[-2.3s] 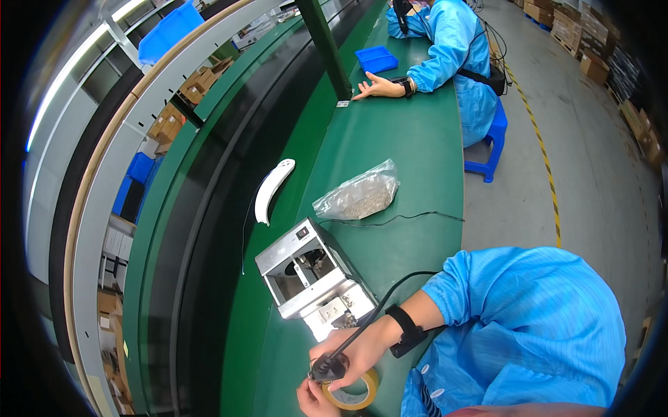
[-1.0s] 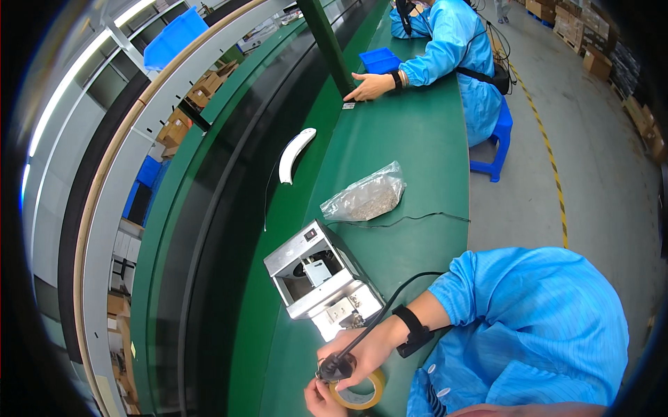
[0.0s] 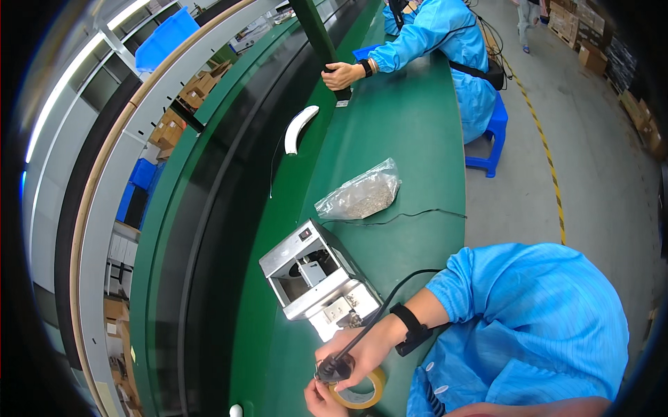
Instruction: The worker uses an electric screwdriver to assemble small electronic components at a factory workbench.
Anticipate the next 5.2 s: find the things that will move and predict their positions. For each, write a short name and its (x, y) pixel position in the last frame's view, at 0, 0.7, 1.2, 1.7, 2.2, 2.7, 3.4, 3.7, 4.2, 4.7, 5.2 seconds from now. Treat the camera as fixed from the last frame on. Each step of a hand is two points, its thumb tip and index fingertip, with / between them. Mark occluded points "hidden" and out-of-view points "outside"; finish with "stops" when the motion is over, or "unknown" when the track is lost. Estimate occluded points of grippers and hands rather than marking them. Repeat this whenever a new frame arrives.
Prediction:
black electric screwdriver: (334, 368) (333, 368) (327, 360) (544, 361) (531, 300) (409, 358) (420, 342) (400, 329) (341, 385) (357, 344) (348, 333)
curved white plastic housing with wires: (236, 412) (236, 412) (236, 412) (236, 412) (236, 412) (241, 359) (253, 337) (254, 341) (244, 337) stops
left hand: (319, 384)/(318, 381) (318, 384)/(318, 382) (310, 383)/(311, 379) outside outside (247, 382)/(226, 375) (258, 359)/(244, 356) (258, 373)/(247, 370) (329, 375)/(328, 369) (324, 358)/(327, 355) (323, 360)/(327, 359)
right hand: (340, 390)/(329, 375) (341, 390)/(331, 376) (337, 385)/(331, 371) (554, 372)/(534, 391) (603, 293)/(595, 318) (412, 379)/(397, 370) (414, 369)/(405, 355) (404, 361)/(393, 351) (351, 394)/(331, 386) (359, 375)/(338, 366) (354, 362)/(341, 351)

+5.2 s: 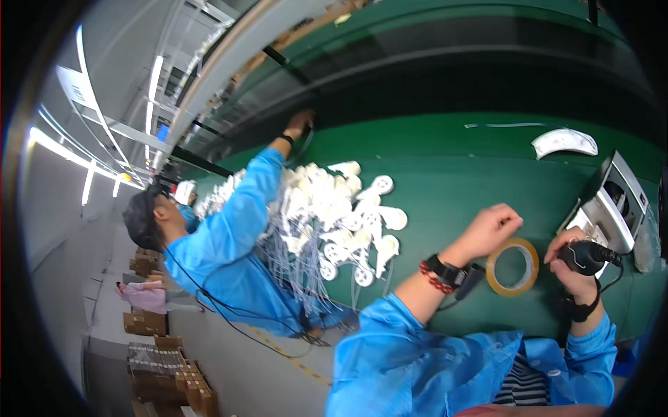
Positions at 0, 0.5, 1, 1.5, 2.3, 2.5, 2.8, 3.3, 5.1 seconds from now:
black electric screwdriver: (582, 256) (587, 254) (572, 269) (570, 271) (536, 244) (535, 246) (538, 243) (540, 240) (541, 239)
left hand: (519, 223)/(517, 226) (516, 222)/(515, 224) (515, 217)/(516, 219) (278, 184)/(252, 184) (478, 228)/(480, 222) (472, 225)/(478, 219) (473, 222)/(479, 218) stops
right hand: (550, 266)/(557, 250) (552, 261)/(558, 245) (537, 273)/(547, 255) (534, 278)/(547, 256) (529, 262)/(534, 244) (529, 265)/(534, 245) (529, 264)/(535, 247) (530, 261)/(535, 243) (532, 257)/(538, 246)

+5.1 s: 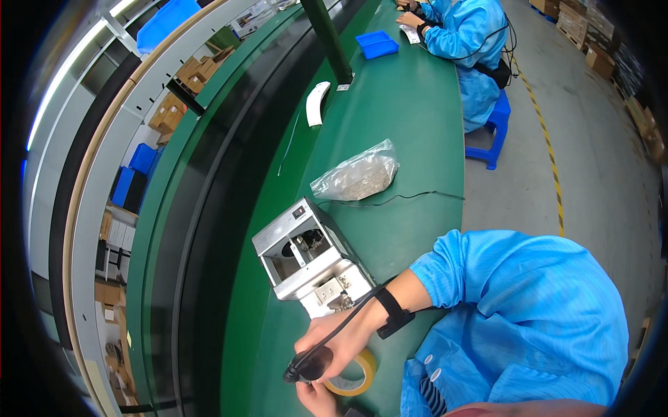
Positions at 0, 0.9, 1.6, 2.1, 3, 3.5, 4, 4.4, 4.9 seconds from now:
black electric screwdriver: (311, 364) (311, 364) (310, 365) (310, 368) (310, 373) (333, 331) (337, 335) (408, 328) (395, 320)
curved white plastic housing with wires: hidden hidden hidden hidden outside outside outside (212, 388) (218, 369)
left hand: (311, 373)/(312, 369) (311, 374)/(310, 368) (310, 374)/(310, 369) (310, 374)/(310, 369) (316, 379)/(313, 375) (319, 365)/(316, 359) (252, 381)/(251, 376) (226, 380)/(213, 374) (232, 374)/(208, 368)

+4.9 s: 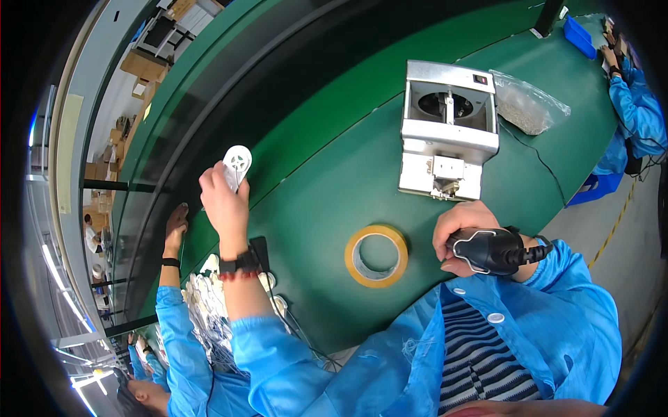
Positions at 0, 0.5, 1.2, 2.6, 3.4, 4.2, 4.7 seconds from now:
black electric screwdriver: (488, 250) (539, 266) (534, 203) (468, 239) (375, 280) (422, 275) (522, 177)
curved white plastic housing with wires: (233, 173) (234, 375) (381, 266) (352, 279) (326, 290) (344, 281) (370, 268)
left hand: (238, 187)/(218, 168) (225, 399)/(200, 364) (397, 273)/(369, 239) (403, 262)/(373, 235) (404, 264)/(373, 237) stops
right hand: (439, 271)/(443, 247) (485, 286)/(488, 260) (463, 210)/(466, 176) (459, 250)/(441, 208) (352, 295)/(360, 242) (418, 292)/(404, 238) (473, 173)/(464, 156)

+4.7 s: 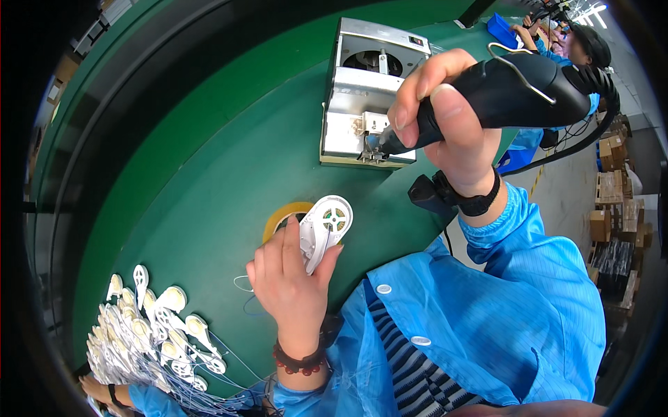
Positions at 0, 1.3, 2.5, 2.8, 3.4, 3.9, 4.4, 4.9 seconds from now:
black electric screwdriver: (496, 99) (486, 133) (426, 278) (440, 278) (507, 110) (491, 104) (473, 81) (426, 246)
right hand: (443, 95)/(424, 85) (472, 124)/(422, 111) (379, 335)/(366, 265) (372, 328)/(355, 272) (467, 105)/(445, 90) (439, 106)/(421, 92) (409, 84)/(401, 82) (498, 303)/(411, 211)

